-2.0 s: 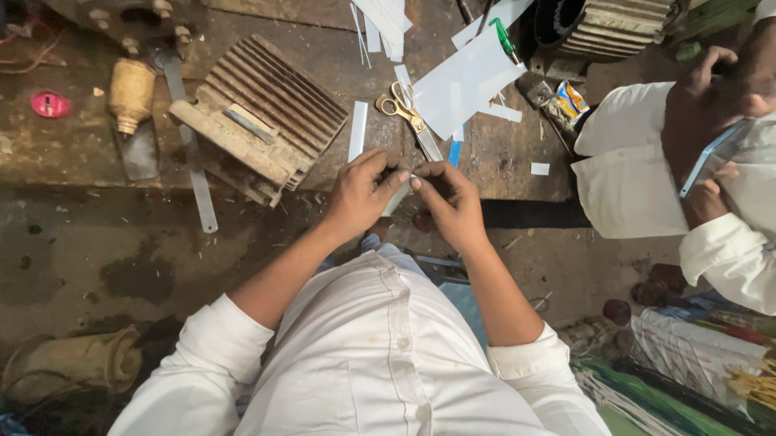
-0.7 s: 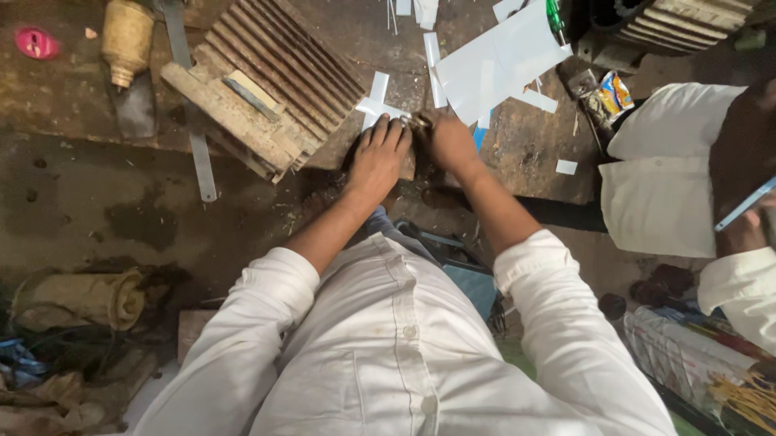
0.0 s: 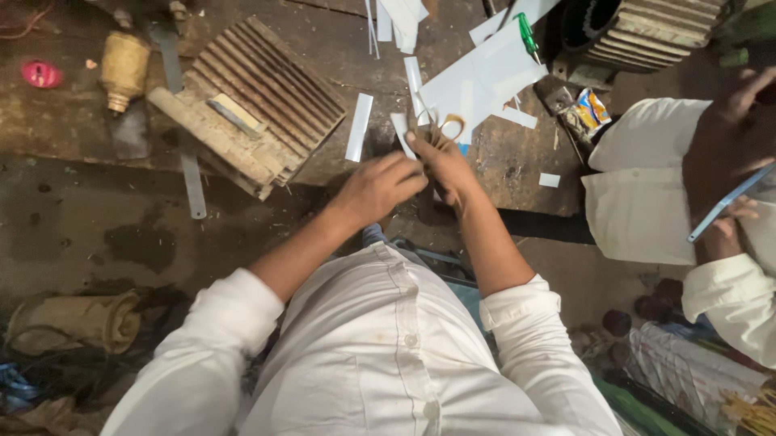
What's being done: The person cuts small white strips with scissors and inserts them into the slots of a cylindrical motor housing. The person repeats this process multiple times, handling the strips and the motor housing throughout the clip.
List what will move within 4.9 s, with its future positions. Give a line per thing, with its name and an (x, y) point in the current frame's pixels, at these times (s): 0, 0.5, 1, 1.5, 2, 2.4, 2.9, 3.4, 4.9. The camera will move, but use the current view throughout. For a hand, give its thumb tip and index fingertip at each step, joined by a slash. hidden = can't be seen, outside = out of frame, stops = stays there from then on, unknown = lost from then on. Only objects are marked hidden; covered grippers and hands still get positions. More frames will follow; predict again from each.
ribbed motor housing with mounting feet: (250, 107) (250, 107) (250, 107) (250, 107) (250, 107) (250, 107) (250, 107) (273, 129) (269, 116)
gold-handled scissors: (443, 137) (462, 136) (406, 135) (410, 125) (419, 105) (427, 116) stops
small white strip: (403, 134) (417, 153) (366, 125) (369, 125) (354, 119) (356, 132) (360, 154) hidden hidden
left hand: (409, 188)/(418, 179) (420, 132)/(414, 123) (385, 159)/(386, 143) (383, 161)/(389, 135) (389, 148)/(396, 136) (408, 97)/(411, 79) (313, 120)/(321, 103) (258, 92)/(252, 77) (257, 86)/(241, 75)
right hand: (413, 135)/(414, 138) (428, 135)/(436, 131) (405, 140)/(415, 124) (401, 133)/(405, 122) (404, 107)/(420, 95) (424, 121)/(441, 82) (362, 163)/(366, 146) (321, 142)/(326, 131) (326, 148)/(326, 128)

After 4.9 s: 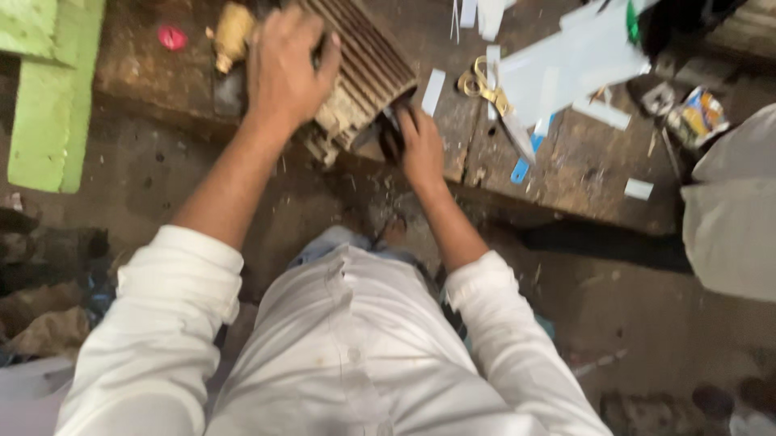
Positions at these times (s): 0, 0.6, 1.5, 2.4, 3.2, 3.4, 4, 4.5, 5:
ribbed motor housing with mounting feet: (343, 70) (340, 67) (410, 77) (394, 84) (341, 74) stops
small white strip: (433, 92) (433, 92) (433, 92) (433, 92) (433, 92) (414, 126) (494, 190) (489, 212) (511, 247)
left hand: (337, 43)/(326, 33) (334, 139)/(338, 85) (273, 77)/(269, 58) (339, 66)/(350, 65) (325, 172)/(332, 186) (403, 177)/(394, 158) (467, 166)/(462, 156) (481, 169)/(467, 150) (495, 185)/(488, 181)
right hand: (393, 126)/(397, 105) (383, 117)/(390, 107) (437, 102)/(435, 94) (433, 112)/(439, 106) (433, 180)/(426, 151) (442, 171)/(433, 148) (490, 177)/(492, 166) (490, 174)/(495, 166) (508, 197)/(514, 188)

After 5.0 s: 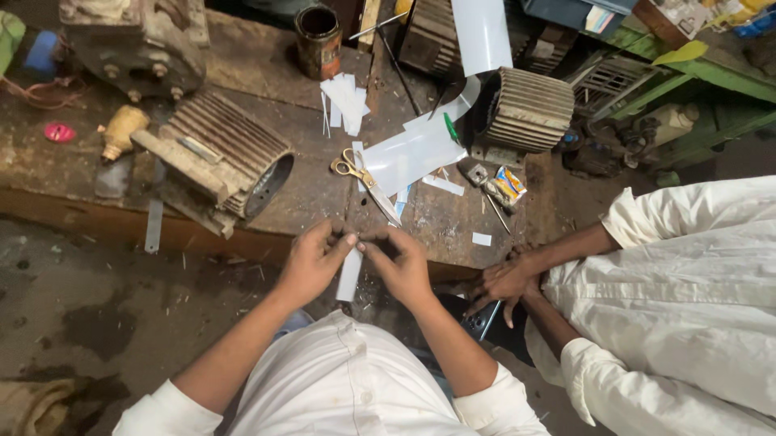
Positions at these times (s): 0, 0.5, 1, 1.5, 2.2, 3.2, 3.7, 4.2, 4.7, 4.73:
gold-handled scissors: (365, 180) (365, 180) (365, 180) (365, 180) (365, 180) (356, 172) (352, 211) (351, 221) (373, 206) (373, 207)
small white strip: (350, 274) (345, 235) (325, 235) (314, 222) (311, 253) (315, 214) (317, 200) (320, 203) (314, 184) (316, 182)
left hand: (353, 238)/(350, 237) (335, 227)/(331, 221) (309, 239)/(311, 211) (307, 222)/(308, 213) (315, 226)/(314, 220) (349, 196)/(348, 188) (332, 226)/(335, 208) (328, 234)/(334, 218) (336, 212)/(349, 202) (336, 215)/(347, 206)
right hand: (365, 247)/(368, 239) (350, 237)/(354, 234) (342, 224)/(347, 212) (318, 230)/(316, 219) (331, 240)/(336, 233) (360, 185)/(372, 162) (354, 210)/(355, 199) (354, 214)/(351, 205) (356, 203)/(362, 207) (355, 205)/(358, 209)

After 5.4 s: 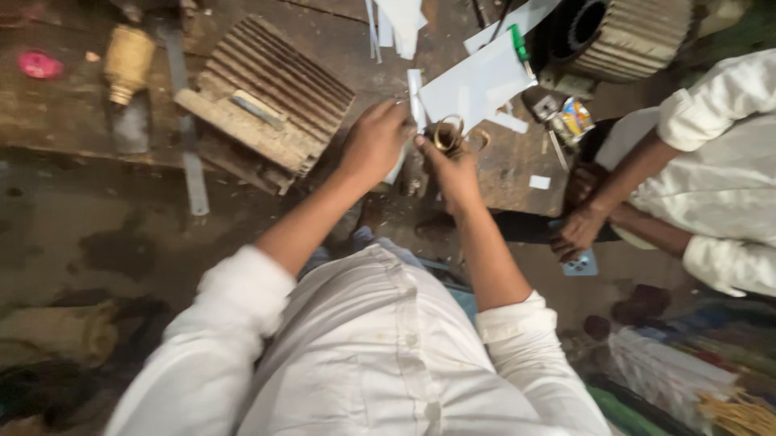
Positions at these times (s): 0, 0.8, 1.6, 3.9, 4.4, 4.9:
ribbed motor housing with mounting feet: (267, 103) (267, 103) (267, 103) (290, 117) hidden hidden
gold-handled scissors: (449, 138) (405, 136) (404, 128) (433, 118) stops
small white strip: (398, 162) (362, 134) (359, 132) (316, 158) (296, 150) hidden
left hand: (404, 128)/(401, 120) (377, 173)/(385, 148) (382, 160)/(389, 134) (253, 85)/(245, 81) unknown
right hand: (420, 142)/(425, 138) (397, 139)/(405, 128) (399, 132)/(404, 128) (311, 162)/(318, 145) (307, 159)/(311, 150) (298, 157)/(302, 150)

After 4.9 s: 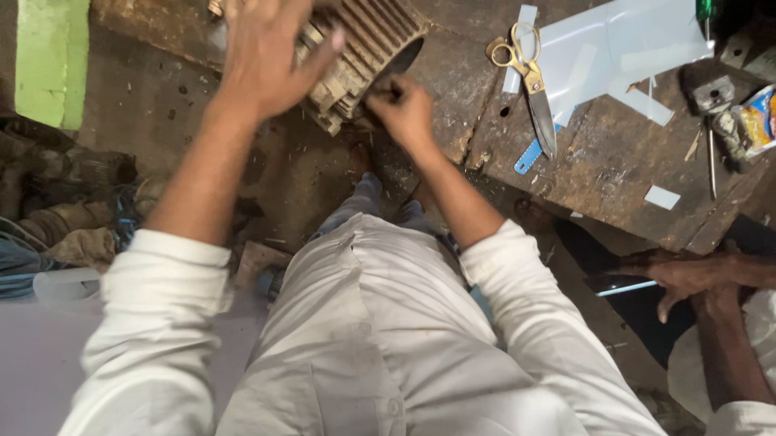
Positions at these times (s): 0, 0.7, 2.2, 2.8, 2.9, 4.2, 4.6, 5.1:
ribbed motor housing with mounting feet: hidden (364, 41) (452, 36) (412, 48) (403, 46) (326, 10) (335, 9) (326, 21)
small white strip: hidden hidden hidden hidden hidden outside (490, 29) (452, 120)
right hand: (371, 99)/(378, 92) (447, 26)/(432, 24) outside/(469, 8) (479, 32)/(459, 46) (471, 43)/(453, 53) outside (552, 12)/outside (469, 138)/(475, 118)

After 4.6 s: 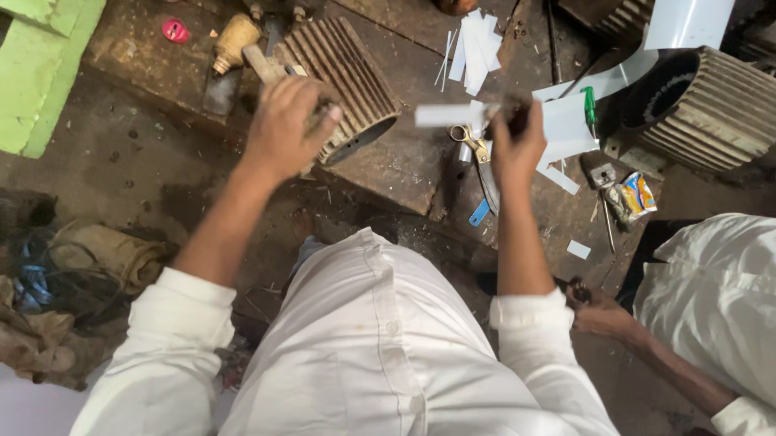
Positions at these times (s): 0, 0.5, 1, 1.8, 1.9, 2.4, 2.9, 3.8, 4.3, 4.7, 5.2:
small white strip: (450, 116) (430, 178) (409, 204) (410, 214) (406, 212) (393, 223) (396, 202) (418, 200) (425, 220) (460, 179) (416, 152)
left hand: (341, 112)/(334, 104) (424, 173)/(427, 163) (425, 178)/(429, 169) (407, 176)/(404, 173) (404, 174)/(399, 170) (398, 184)/(397, 178) (387, 201)/(386, 171) (418, 189)/(423, 181) (440, 198)/(437, 190) (454, 170)/(457, 164) (422, 190)/(428, 177)
right hand: (494, 110)/(503, 102) (443, 192)/(449, 177) (438, 186)/(448, 178) (421, 194)/(427, 186) (417, 192)/(423, 183) (407, 202)/(417, 192) (407, 208)/(417, 193) (425, 202)/(435, 200) (451, 212)/(457, 206) (469, 184)/(473, 181) (477, 159)/(487, 145)

